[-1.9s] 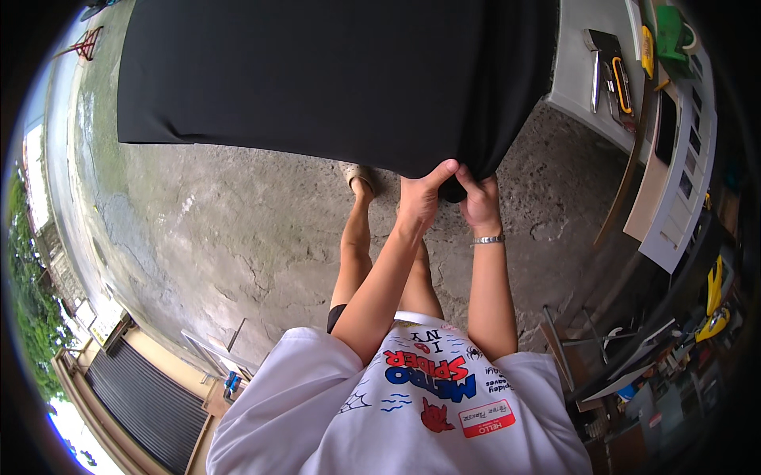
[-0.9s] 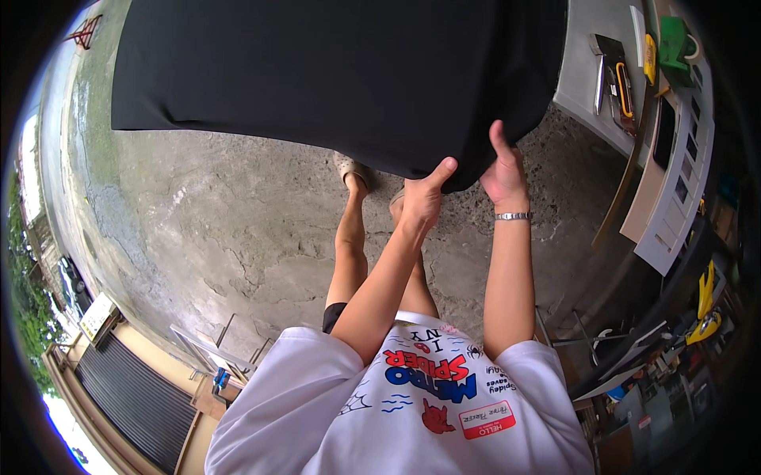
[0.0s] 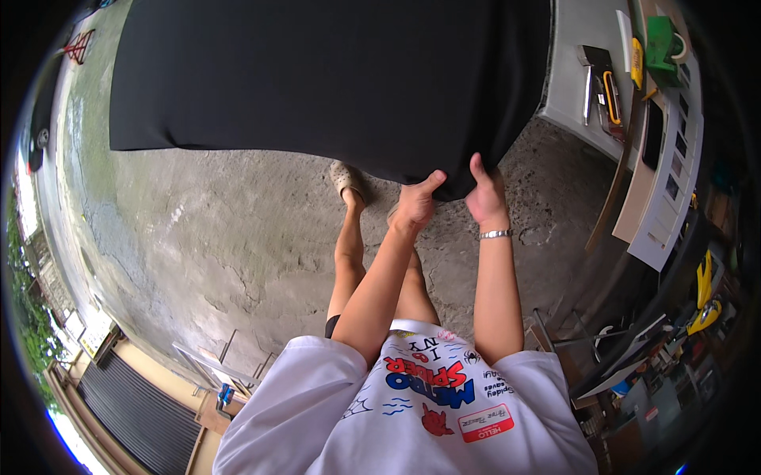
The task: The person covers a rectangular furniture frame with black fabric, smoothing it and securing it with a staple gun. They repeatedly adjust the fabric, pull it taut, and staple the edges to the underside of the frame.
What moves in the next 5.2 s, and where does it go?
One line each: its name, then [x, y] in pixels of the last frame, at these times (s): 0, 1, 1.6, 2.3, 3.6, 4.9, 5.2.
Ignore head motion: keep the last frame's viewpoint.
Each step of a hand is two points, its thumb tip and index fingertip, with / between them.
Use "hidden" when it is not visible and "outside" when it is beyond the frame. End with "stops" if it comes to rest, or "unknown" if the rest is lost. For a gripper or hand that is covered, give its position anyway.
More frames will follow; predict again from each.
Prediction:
black fabric sheet: [333, 59] [321, 4] [308, 12] [251, 24] [281, 28] [289, 19] [280, 11]
left hand: [444, 173]/[433, 148] [439, 179]/[429, 158] [230, 191]/[245, 185] [138, 151]/[137, 154] [144, 151]/[144, 150] stops
right hand: [476, 155]/[465, 140] [464, 173]/[460, 156] [483, 165]/[476, 155] [523, 188]/[531, 183] [533, 204]/[529, 193] [477, 187]/[490, 182] [484, 186]/[498, 180]

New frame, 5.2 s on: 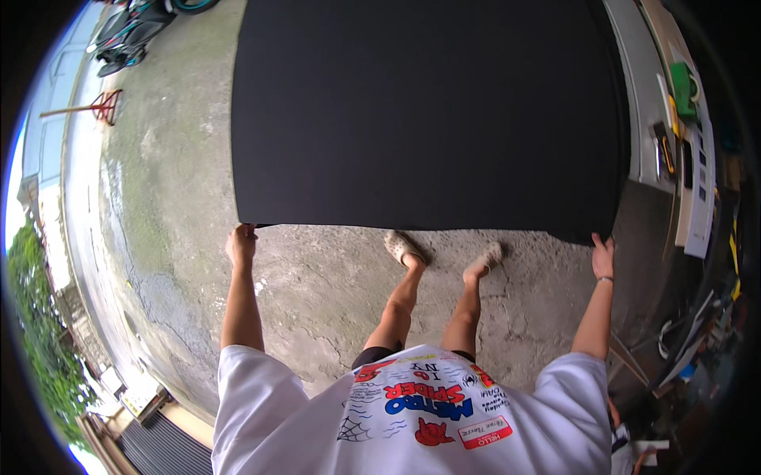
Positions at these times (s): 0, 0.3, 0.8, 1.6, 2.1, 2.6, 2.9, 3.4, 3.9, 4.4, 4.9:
black fabric sheet: [428, 89] [422, 92] [480, 117] [543, 149] [547, 160] [551, 157] [548, 157] [549, 156] [537, 132] [524, 122] [529, 120]
left hand: [252, 225]/[251, 230] [253, 224]/[252, 231] [263, 223]/[256, 228] [578, 228]/[576, 206] [592, 213]/[588, 197] [593, 209]/[588, 195] [591, 209]/[587, 194] [591, 208]/[586, 196] [556, 202]/[544, 172] [514, 187]/[522, 173] [520, 186]/[523, 171]
right hand: [594, 232]/[597, 225] [596, 229]/[600, 226] [585, 228]/[586, 219] [580, 222]/[580, 216] [586, 214]/[588, 202] [587, 204]/[588, 191] [584, 204]/[585, 192] [586, 207]/[584, 194] [588, 216]/[581, 209] stops

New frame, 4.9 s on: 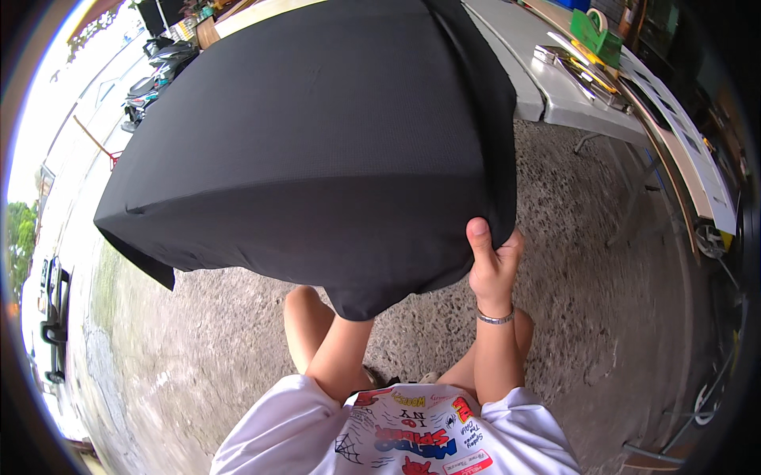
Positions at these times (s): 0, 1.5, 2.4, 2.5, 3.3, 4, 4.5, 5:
black fabric sheet: [327, 113] [206, 199] stops
left hand: [368, 238]/[382, 222] [419, 361]/[418, 354] outside outside [397, 472]/[399, 472] outside [400, 456]/[401, 455] [300, 406]/[298, 405]
right hand: [475, 223]/[466, 220] outside outside outside [349, 393]/[328, 375] [343, 397]/[319, 379] [334, 464]/[269, 459] [728, 279]/[693, 127]

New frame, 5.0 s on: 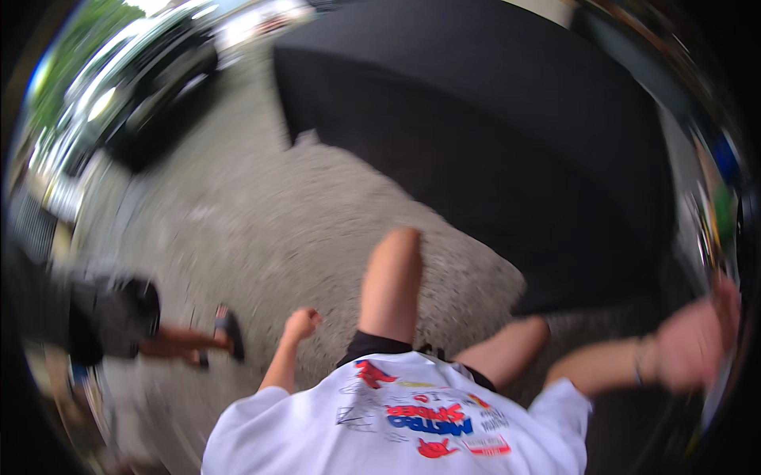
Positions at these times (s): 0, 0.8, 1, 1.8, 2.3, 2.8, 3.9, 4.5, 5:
black fabric sheet: [499, 113] [560, 132] [562, 136] [610, 184] [596, 189] [588, 182] [551, 125] [567, 136] [566, 133]
left hand: [318, 318]/[316, 316] [529, 285]/[524, 263] [525, 280]/[520, 266] [551, 316]/[555, 300] [530, 298]/[550, 253] [623, 263]/[620, 247] [612, 251]/[610, 250] [611, 247]/[610, 243] [605, 242]/[607, 242]

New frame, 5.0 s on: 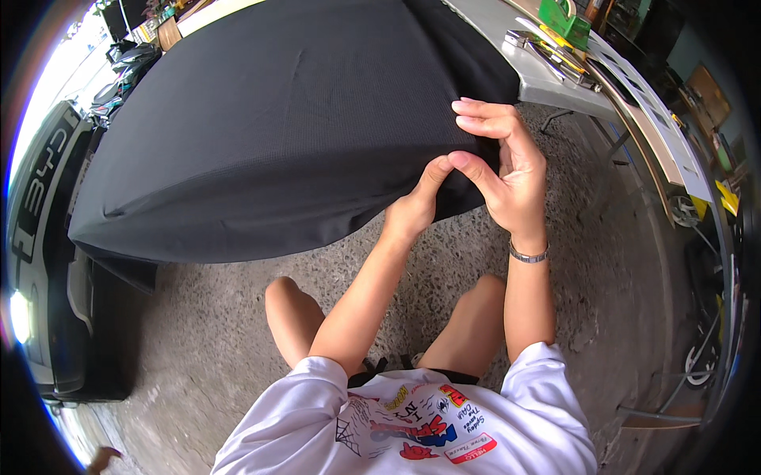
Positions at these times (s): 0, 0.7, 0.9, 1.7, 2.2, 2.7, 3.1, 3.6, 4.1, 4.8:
black fabric sheet: [297, 101] [311, 101] [305, 96] [304, 105] [314, 106] [308, 113] [316, 113] stops
metal staple gun with yellow trim: [552, 57] [552, 57] [552, 57] [578, 36] [523, 230] [465, 199] [469, 196] stops
left hand: [442, 156]/[449, 150] [438, 160]/[442, 149] [440, 157]/[437, 148] [446, 153]/[450, 155] [430, 147]/[442, 141] [418, 154]/[430, 152] [435, 153]/[449, 161] [440, 153]/[452, 155] [440, 152]/[461, 153] [431, 155]/[464, 158]
right hand: [452, 156]/[462, 128] [447, 148]/[458, 118] [489, 127]/[493, 100] [567, 36]/[590, 32] [504, 247]/[502, 227] [431, 220]/[445, 216] [434, 216]/[446, 208] [437, 216]/[446, 210] [438, 212]/[445, 211] [436, 211]/[441, 218]

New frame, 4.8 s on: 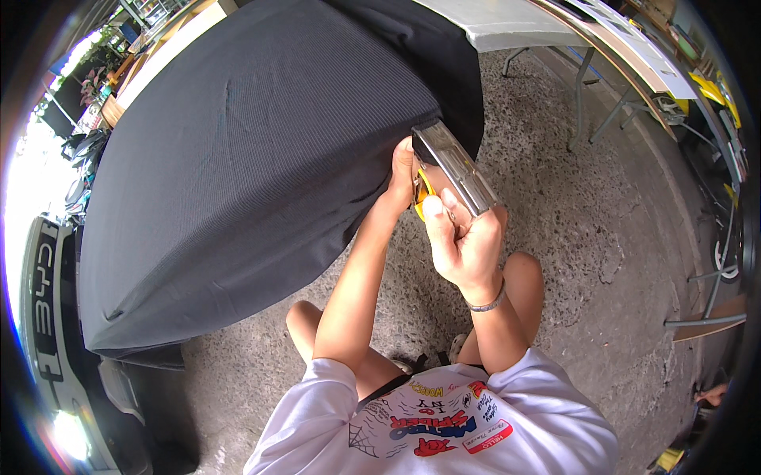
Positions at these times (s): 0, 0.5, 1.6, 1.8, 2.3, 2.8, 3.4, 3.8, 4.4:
black fabric sheet: [264, 148] [263, 149] [262, 146] [262, 146] [261, 147] [262, 147] [258, 149] [260, 149] [275, 137]
metal staple gun with yellow trim: [449, 173] [450, 171] [450, 172] [451, 172] [451, 173] [452, 173] [449, 173] [452, 174] [476, 223]
left hand: [395, 147]/[432, 136] [400, 138]/[430, 134] [404, 139]/[430, 132] [404, 138]/[429, 132] [401, 141]/[423, 130] [396, 139]/[419, 132] stops
right hand: [420, 208]/[428, 212] [417, 194]/[426, 198] [416, 193]/[426, 196] [416, 193]/[425, 195] [416, 192]/[428, 193] [415, 190]/[430, 186] [411, 190]/[425, 186] [410, 187]/[425, 185] [464, 238]/[467, 236]

